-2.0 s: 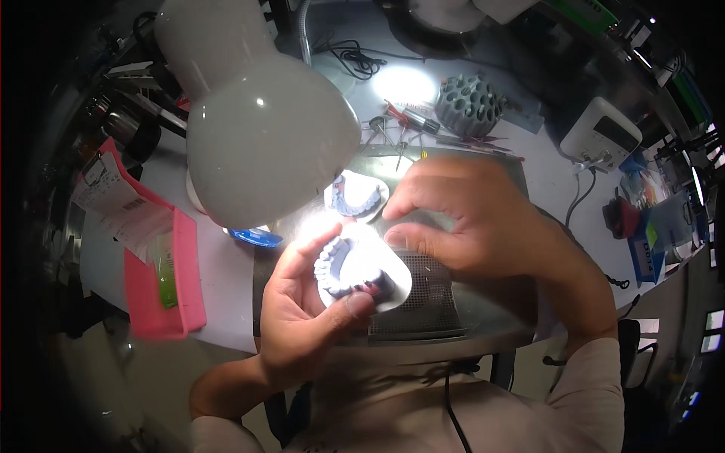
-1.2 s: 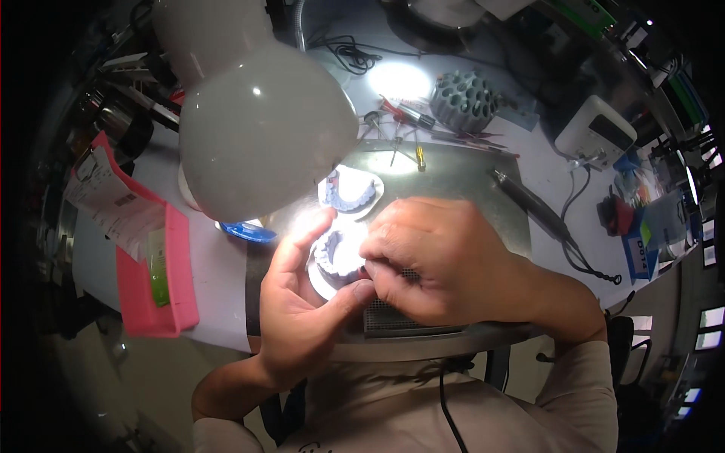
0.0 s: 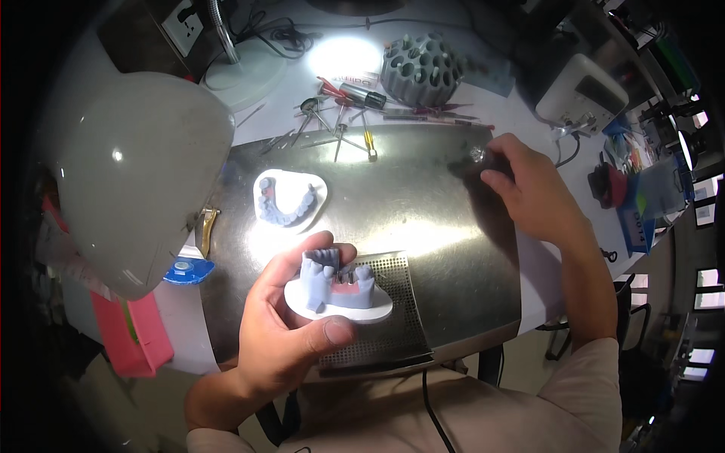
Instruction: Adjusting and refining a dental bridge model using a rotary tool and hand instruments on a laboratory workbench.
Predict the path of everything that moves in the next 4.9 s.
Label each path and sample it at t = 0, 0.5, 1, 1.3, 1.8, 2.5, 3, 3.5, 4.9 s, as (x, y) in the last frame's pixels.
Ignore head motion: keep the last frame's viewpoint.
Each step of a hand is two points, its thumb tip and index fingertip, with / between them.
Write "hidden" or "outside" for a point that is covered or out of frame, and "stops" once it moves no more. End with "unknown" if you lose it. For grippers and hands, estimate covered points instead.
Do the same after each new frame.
black rotary handpiece: (502, 168) (421, 257) (404, 268) (403, 268) (403, 268) (402, 260) (394, 269) stops
green grinding stone bur: (397, 232) (368, 269) (360, 274) (361, 275) (359, 274) (357, 267) (354, 276) stops
left hand: (347, 327)/(320, 236) (370, 332)/(314, 239) (376, 334)/(314, 244) unknown
right hand: (485, 171)/(488, 154) (403, 324)/(408, 239) (402, 323)/(394, 238) (404, 323)/(395, 239) (401, 322)/(398, 240) (390, 324)/(399, 235) (400, 323)/(396, 244) (402, 325)/(398, 246) (404, 318)/(395, 239)

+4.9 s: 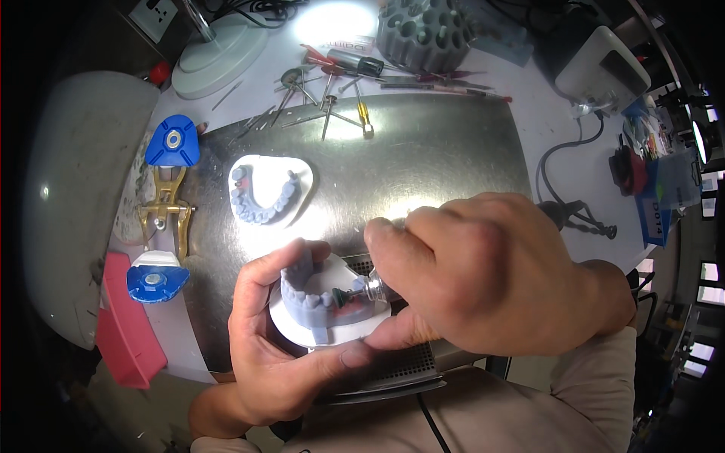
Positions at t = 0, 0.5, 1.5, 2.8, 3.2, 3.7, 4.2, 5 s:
blue dental model with metal abutments: (327, 304) (328, 303) (310, 294) (305, 292) (224, 287) (283, 428) (338, 404) (228, 431)
black rotary handpiece: (390, 284) (391, 282) (382, 304) (445, 271) (510, 196) (536, 187) stops
air blow gun: hidden hidden hidden hidden (637, 312) (606, 271) (539, 380) (631, 310)
green grinding stone bur: (341, 298) (343, 294) (334, 323) (394, 294) (465, 179) (466, 159) stops
left hand: (366, 360)/(297, 240) (368, 360)/(295, 241) (363, 386)/(265, 256) (345, 347)/(253, 243) (268, 340)/(207, 250) (282, 439)/(264, 434) (353, 409)/(343, 406) (262, 439)/(179, 401)
right hand: (408, 329)/(398, 237) (411, 330)/(413, 250) (391, 316)/(384, 231) (421, 289)/(423, 248) (522, 231)/(537, 209) (598, 275)/(608, 268) (540, 386)/(550, 366) (624, 306)/(621, 291)

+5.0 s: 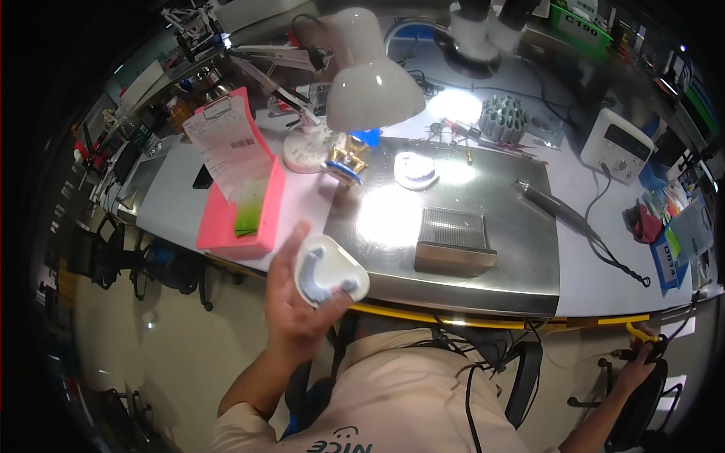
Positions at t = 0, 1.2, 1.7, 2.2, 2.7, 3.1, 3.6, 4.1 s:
blue dental model with metal abutments: (331, 273) (326, 201) (320, 236) (331, 231) (331, 227) (331, 227) (338, 219) (342, 215)
blue dental model with small pink gum insert: (416, 170) (416, 170) (416, 176) (407, 199) (423, 192) (403, 202) (409, 181) (415, 185)
brass articulator with blue plates: (348, 156) (348, 156) (341, 203) (367, 219) (371, 221) (370, 214) (375, 204) (381, 204)
left hand: (351, 293)/(314, 232) (335, 206)/(309, 179) (334, 255)/(305, 206) (346, 257)/(336, 198) (351, 249)/(339, 194) (351, 248)/(334, 193) (353, 242)/(330, 190) (357, 239)/(336, 187)
right hand: (643, 341)/(641, 332) (603, 250)/(603, 229) (414, 188)/(420, 156) (442, 206)/(396, 182) (444, 222)/(403, 190) (424, 213)/(392, 194) (425, 201)/(394, 165) (435, 201)/(400, 167)

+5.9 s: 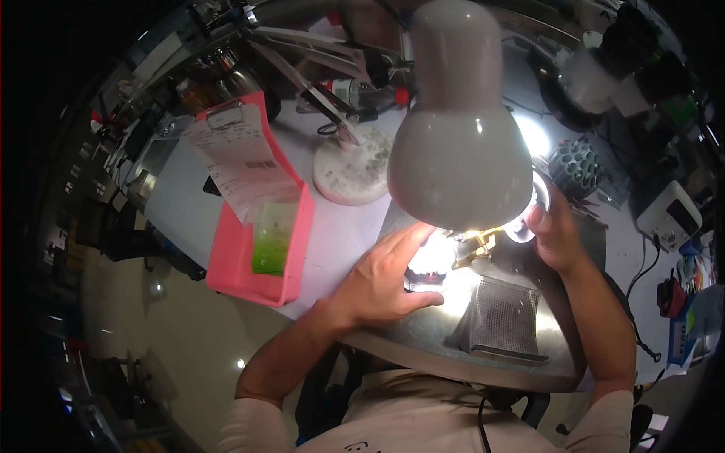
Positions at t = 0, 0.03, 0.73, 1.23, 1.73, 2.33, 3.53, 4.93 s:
blue dental model with metal abutments: (429, 263) (429, 262) (445, 256) (446, 276) (440, 278) (327, 305) (312, 252) (332, 248)
blue dental model with small pink gum insert: (524, 215) (524, 213) (469, 229) (463, 240) (459, 242) (441, 245) (471, 239) (493, 248)
black rotary handpiece: (617, 297) (617, 297) (617, 297) (617, 297) (617, 297) (617, 297) (617, 297) (589, 261)
brass articulator with blue plates: (476, 243) (476, 243) (495, 269) (498, 283) (492, 287) (399, 280) (370, 230) (382, 231)
left hand: (436, 295)/(430, 220) (437, 295)/(431, 221) (478, 282)/(433, 208) (482, 299)/(426, 216) (468, 300)/(421, 214) (351, 342)/(306, 254) (328, 278)/(307, 223) (523, 159)/(526, 174)
right hand: (532, 210)/(510, 168) (536, 203)/(511, 164) (483, 174)/(477, 202) (481, 195)/(482, 217) (477, 202)/(482, 227) (456, 245)/(429, 201) (459, 270)/(480, 208) (568, 291)/(580, 304)

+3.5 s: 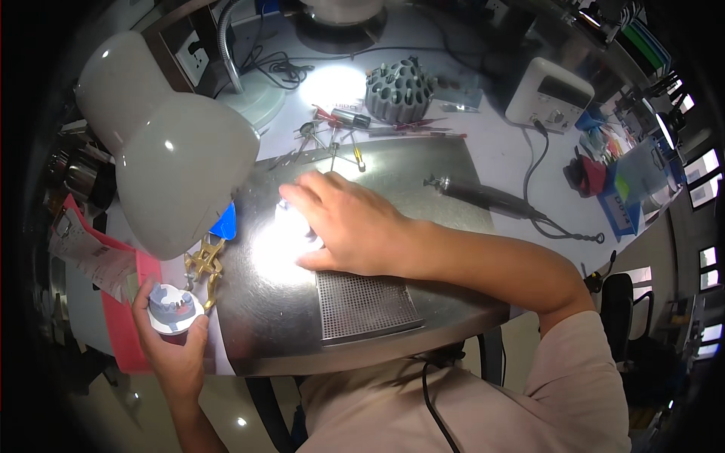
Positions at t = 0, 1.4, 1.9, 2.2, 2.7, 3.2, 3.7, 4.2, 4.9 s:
blue dental model with small pink gum insert: (297, 224) (321, 223) (321, 223) (321, 223) (321, 223) (321, 223) (321, 223) (321, 223) (334, 215)
black rotary handpiece: (487, 198) (434, 189) (463, 170) (481, 172) (422, 206) (412, 220) (419, 224) (430, 214) (492, 184)
thin metal bur: hidden hidden hidden hidden (370, 157) (357, 165) (379, 165) (385, 154) (396, 133)
left hand: (195, 325)/(154, 285) (305, 116)/(321, 128) (323, 151)/(325, 134) (346, 154)/(359, 139) (352, 136)/(348, 134) (334, 139)/(340, 154) (367, 145)/(355, 149) (432, 196)/(424, 181) (397, 207)/(370, 203)
right hand: (298, 262)/(290, 188) (424, 232)/(453, 239) (448, 207)/(450, 219) (465, 217)/(461, 213) (414, 207)/(414, 223) (407, 210)/(408, 232) (421, 205)/(419, 244) (420, 239)/(405, 197) (464, 177)/(445, 134)

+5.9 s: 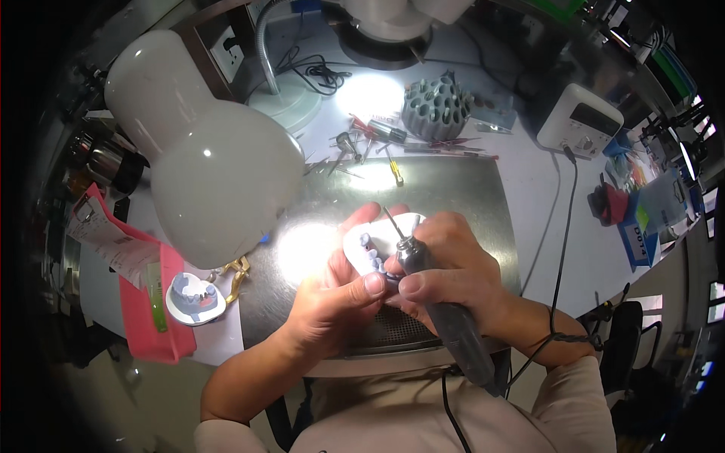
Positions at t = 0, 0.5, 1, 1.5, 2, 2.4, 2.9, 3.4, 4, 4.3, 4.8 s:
blue dental model with small pink gum insert: (379, 249) (383, 257) (377, 284) (381, 291) stops
black rotary handpiece: (449, 317) (447, 328) (503, 252) (513, 268) (512, 269) (509, 269) (508, 269) (507, 269) (510, 272) (511, 266) (511, 273)
thin metal bur: (393, 222) (382, 263) (399, 249) (403, 282) stops
left hand: (384, 279)/(379, 209) (384, 299)/(382, 204) (395, 317)/(382, 233) (402, 323)/(385, 237) stops
right hand: (399, 299)/(390, 287) (401, 335)/(404, 332) (471, 285)/(421, 260) (436, 297)/(429, 296) (436, 299)/(432, 297) (441, 300)/(426, 295) (439, 301)/(425, 297) (437, 301)/(423, 296) (431, 298)/(426, 299) (443, 297)/(434, 296) (433, 299)/(428, 297)

